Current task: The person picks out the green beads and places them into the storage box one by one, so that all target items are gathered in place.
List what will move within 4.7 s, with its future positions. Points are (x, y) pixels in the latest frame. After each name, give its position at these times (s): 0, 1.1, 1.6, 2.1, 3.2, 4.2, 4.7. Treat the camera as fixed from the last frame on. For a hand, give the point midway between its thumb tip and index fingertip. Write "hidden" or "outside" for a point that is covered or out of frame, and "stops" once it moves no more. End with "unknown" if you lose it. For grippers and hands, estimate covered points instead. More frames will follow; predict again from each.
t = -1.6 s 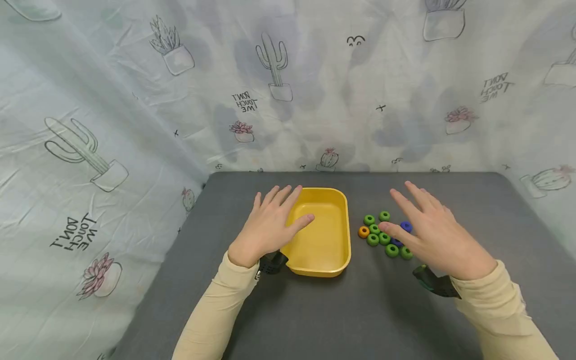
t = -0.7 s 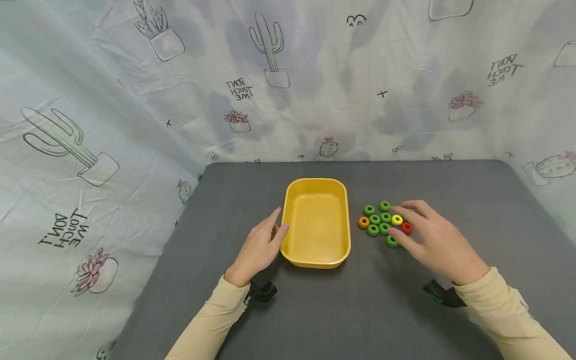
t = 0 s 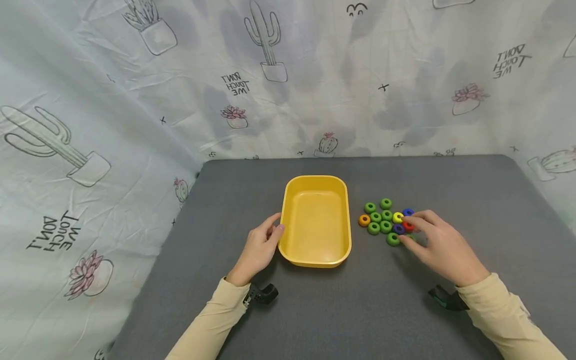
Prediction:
green ring bead: hidden (408, 239) (408, 240) (408, 240) (376, 221) (324, 198) (309, 195)
right hand: (401, 235) (403, 243) (404, 244) (405, 243) (372, 226) (318, 203) (303, 197)

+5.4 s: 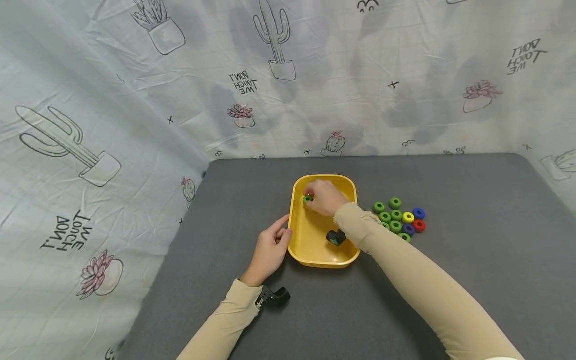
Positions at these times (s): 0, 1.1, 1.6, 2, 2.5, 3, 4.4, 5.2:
right hand: (302, 201) (302, 203) (301, 201) (306, 199) (323, 205) (352, 218) (398, 242) (396, 246)

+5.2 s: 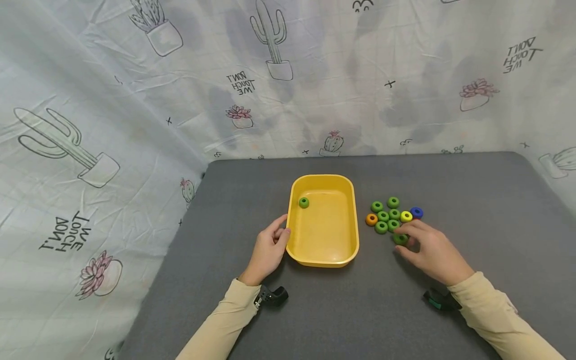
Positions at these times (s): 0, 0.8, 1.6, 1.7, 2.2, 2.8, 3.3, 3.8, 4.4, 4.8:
green ring bead: (400, 238) (400, 241) (398, 239) (396, 238) (392, 230) (362, 210) (340, 194) (322, 186) (316, 192) (314, 198)
right hand: (394, 244) (396, 245) (393, 242) (393, 241) (390, 233) (360, 213) (337, 196) (316, 189) (311, 195) (309, 199)

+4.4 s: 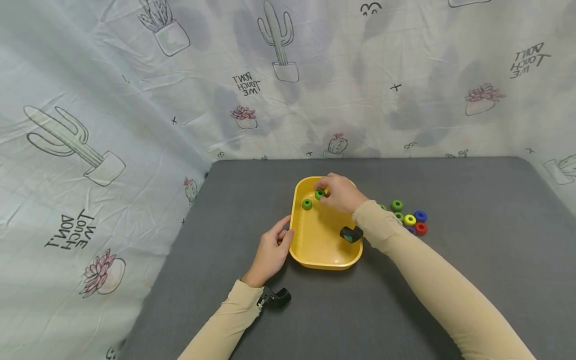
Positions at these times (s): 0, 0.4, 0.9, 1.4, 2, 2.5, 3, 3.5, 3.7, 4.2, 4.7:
right hand: (315, 197) (312, 200) (312, 204) (312, 205) (314, 196) (324, 192) (342, 200) (362, 213) (368, 217) (385, 222) (393, 230)

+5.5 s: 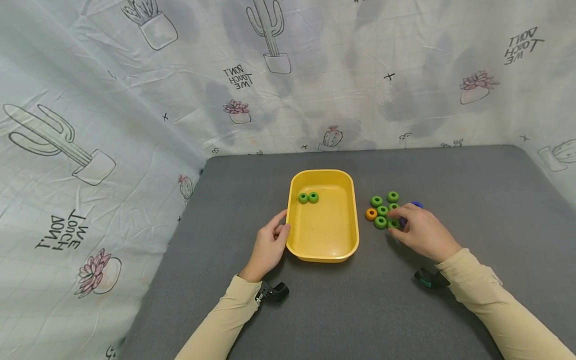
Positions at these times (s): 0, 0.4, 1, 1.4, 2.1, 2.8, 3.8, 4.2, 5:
green ring bead: (393, 223) (393, 228) (392, 230) (392, 231) (389, 226) (369, 213) (321, 195) (308, 196) (302, 202)
right hand: (387, 226) (388, 231) (389, 234) (389, 235) (385, 229) (364, 216) (317, 199) (302, 199) (296, 205)

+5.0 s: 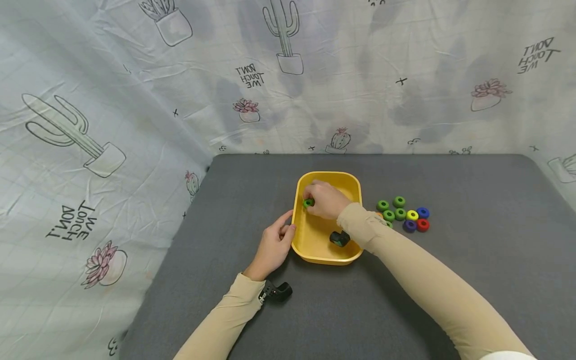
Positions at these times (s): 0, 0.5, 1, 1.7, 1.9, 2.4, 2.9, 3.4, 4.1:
right hand: (303, 206) (302, 208) (302, 209) (311, 200) (320, 199) (350, 202) (374, 208) (388, 221) (383, 226)

